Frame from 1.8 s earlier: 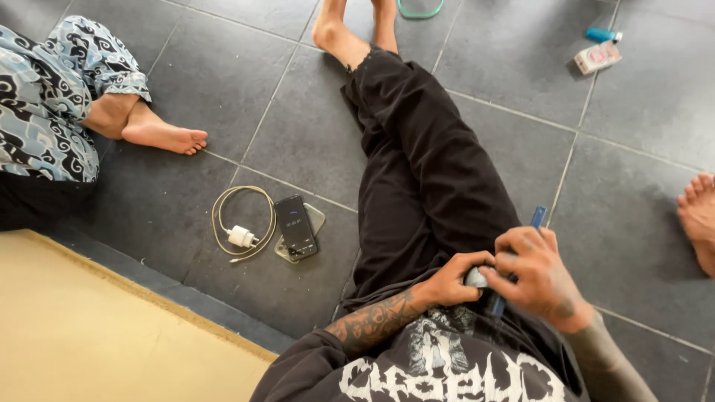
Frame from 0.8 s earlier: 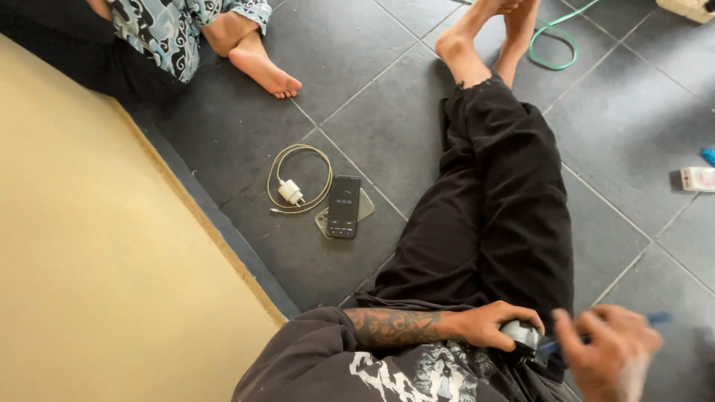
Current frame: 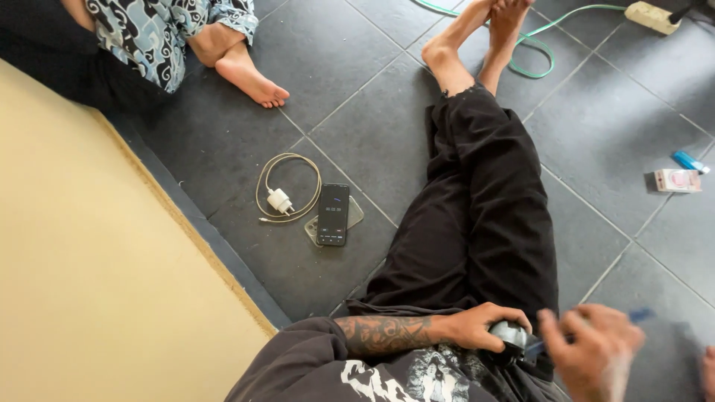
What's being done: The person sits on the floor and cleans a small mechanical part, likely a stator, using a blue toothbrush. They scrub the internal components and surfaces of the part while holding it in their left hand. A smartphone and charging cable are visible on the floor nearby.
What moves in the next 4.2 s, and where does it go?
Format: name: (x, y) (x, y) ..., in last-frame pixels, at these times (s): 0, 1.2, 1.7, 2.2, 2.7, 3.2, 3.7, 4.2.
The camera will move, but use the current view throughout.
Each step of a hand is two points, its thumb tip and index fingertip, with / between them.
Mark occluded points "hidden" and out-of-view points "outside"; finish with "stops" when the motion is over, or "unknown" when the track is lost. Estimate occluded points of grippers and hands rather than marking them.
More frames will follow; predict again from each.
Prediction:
grey metal mechanical part: (509, 338) (498, 335) (499, 338) (495, 338) (498, 339) (497, 338) (494, 334) (499, 336)
blue toothbrush: (585, 333) (553, 336) (555, 337) (563, 336) (578, 331) (577, 326) (558, 328) (554, 330)
left hand: (499, 345)/(528, 335) (493, 346)/(515, 336) (492, 346)/(519, 337) (488, 348)/(517, 339) (489, 346)/(513, 337) (485, 344)/(509, 334) (490, 348)/(517, 334) (494, 345)/(519, 337)
right hand: (547, 309)/(561, 329) (516, 323)/(534, 341) (519, 317)/(536, 336) (525, 309)/(539, 338) (547, 305)/(561, 337) (544, 301)/(562, 327) (523, 309)/(535, 324) (520, 313)/(538, 336)

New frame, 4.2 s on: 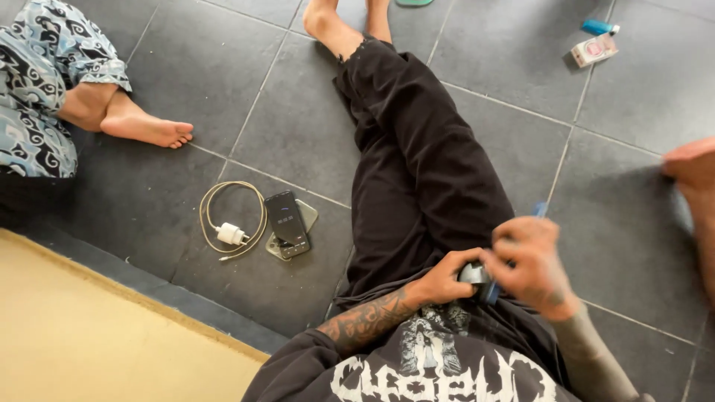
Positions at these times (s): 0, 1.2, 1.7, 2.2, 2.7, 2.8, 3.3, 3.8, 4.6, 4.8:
blue toothbrush: (516, 252) (540, 234) (548, 230) (533, 238) (525, 249) (546, 234) (545, 231) (530, 245) (512, 262) (521, 254)
right hand: (482, 249)/(504, 264) (506, 228)/(523, 242) (516, 225)/(530, 238) (500, 224)/(519, 252) (491, 241)/(507, 253) (514, 227)/(530, 239) (514, 222)/(528, 242) (497, 236)/(511, 254) (485, 245)/(508, 266) (481, 250)/(498, 264)

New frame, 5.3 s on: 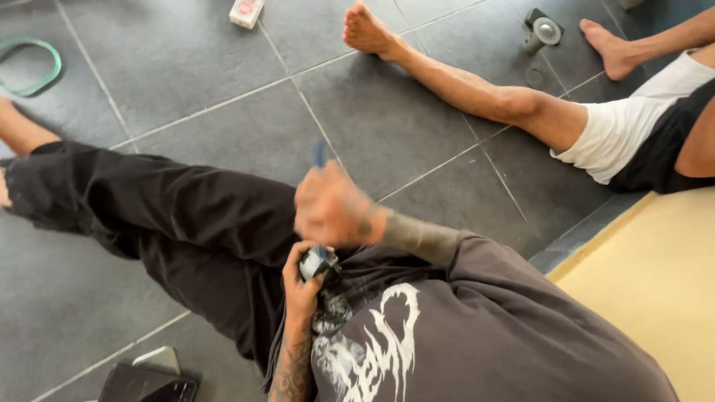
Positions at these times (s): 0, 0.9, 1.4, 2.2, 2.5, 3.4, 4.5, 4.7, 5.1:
grey metal mechanical part: (316, 264) (307, 258) (282, 246) (283, 244) (286, 247) (259, 262) (269, 228) (266, 235) (262, 238)
blue toothbrush: (324, 199) (337, 179) (350, 200) (326, 243) (326, 244) (313, 239) (326, 189) (306, 205) (297, 186)
left hand: (325, 279)/(323, 248) (297, 262)/(297, 237) (263, 263)/(261, 235) (285, 254)/(274, 232) (292, 254)/(280, 235) (244, 267)/(238, 254) (236, 230)/(248, 213) (235, 234)/(251, 215) (232, 234)/(247, 219)
right hand: (293, 214)/(319, 226) (315, 178)/(352, 185) (348, 202)/(347, 204) (326, 244)/(314, 236) (337, 244)/(322, 237) (326, 243)/(309, 238) (322, 188)/(329, 189) (305, 200)/(310, 196) (297, 187)/(302, 182)

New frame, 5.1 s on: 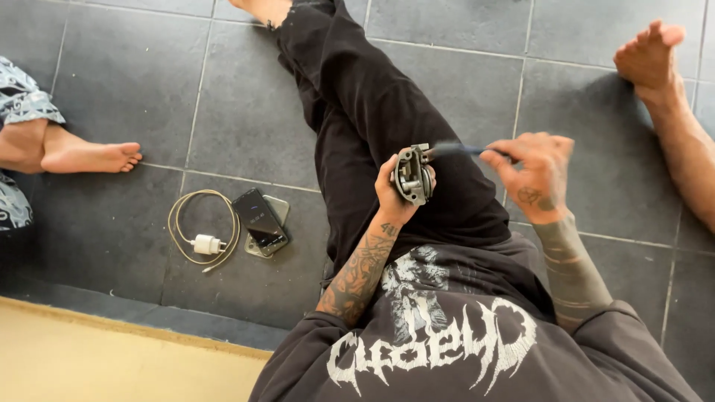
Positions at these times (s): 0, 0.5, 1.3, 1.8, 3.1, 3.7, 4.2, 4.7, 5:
grey metal mechanical part: (413, 175) (414, 174) (421, 169) (420, 170) (426, 180) (427, 177) (432, 176) (438, 177) (440, 176)
blue toothbrush: (483, 152) (472, 164) (443, 177) (446, 186) (480, 179) (487, 156) (480, 158) (468, 184) (477, 178)
left hand: (395, 155)/(414, 152) (397, 152)/(426, 148) (401, 149)/(424, 144) (403, 153)/(422, 151) (409, 163)/(425, 159) (406, 156)/(424, 153) (413, 153)/(427, 149) (421, 157)/(437, 155) (426, 157)/(436, 156)
right hand: (482, 153)/(490, 152) (472, 165)/(475, 168) (436, 181)/(435, 164) (443, 191)/(438, 173) (487, 180)/(502, 172) (495, 153)/(512, 152) (488, 152)/(497, 151) (475, 180)/(489, 180) (488, 173)/(505, 168)

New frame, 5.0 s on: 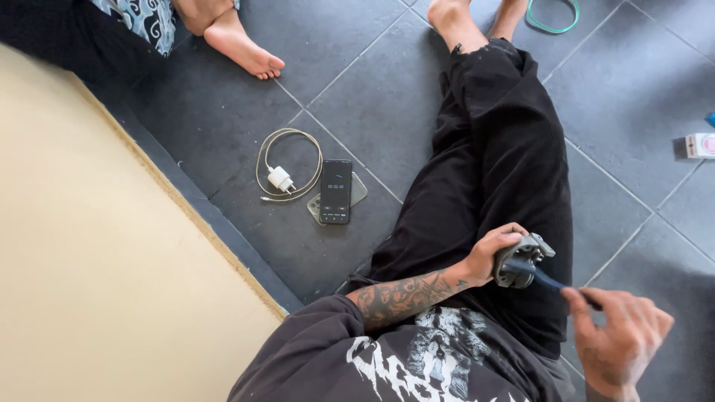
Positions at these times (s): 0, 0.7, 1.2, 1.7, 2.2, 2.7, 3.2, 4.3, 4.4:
grey metal mechanical part: (521, 260) (530, 264) (519, 257) (511, 256) (507, 252) (525, 251) (532, 222) (536, 243) (541, 249)
blue toothbrush: (555, 285) (572, 309) (563, 299) (552, 295) (540, 282) (555, 288) (537, 253) (553, 284) (542, 276)
left hand: (519, 236)/(528, 242) (535, 261)/(535, 252) (519, 250)/(526, 242) (510, 252)/(517, 242) (503, 246)/(508, 236) (529, 252)/(528, 239) (525, 221)/(532, 208) (529, 228)/(536, 225) (535, 235)/(542, 232)
right hand: (570, 287)/(588, 294) (589, 332)/(589, 310) (576, 324)/(573, 299) (561, 313)/(553, 294) (545, 299)/(541, 280) (560, 306)/(556, 285) (542, 272)/(541, 249) (564, 313)/(563, 286) (544, 298)/(549, 272)

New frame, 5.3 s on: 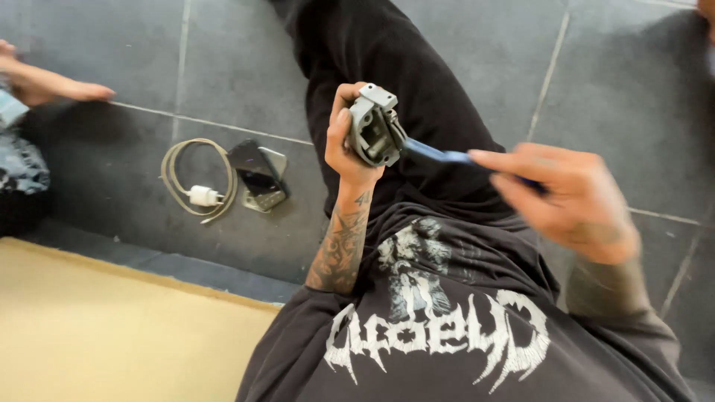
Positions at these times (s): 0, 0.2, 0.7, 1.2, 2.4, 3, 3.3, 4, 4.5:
grey metal mechanical part: (375, 127) (410, 123) (406, 120) (387, 128) (419, 178) (429, 192) (418, 193) (418, 182) (419, 193)
blue toothbrush: (465, 159) (447, 145) (436, 130) (420, 145) (468, 162) (490, 159) (488, 152) (435, 204) (488, 120)
left hand: (347, 112)/(367, 102) (390, 113)/(405, 94) (391, 111)/(403, 97) (365, 115)/(383, 101) (409, 140)/(424, 155) (430, 151)/(445, 176) (416, 154)/(426, 175) (411, 150)/(422, 164) (411, 159)/(429, 172)
right hand: (499, 178)/(474, 154) (465, 171)/(449, 142) (459, 146)/(440, 125) (439, 163)/(425, 137) (497, 160)/(468, 160) (512, 153)/(496, 151) (501, 148)/(529, 123) (434, 201)/(447, 193) (488, 118)/(505, 117)

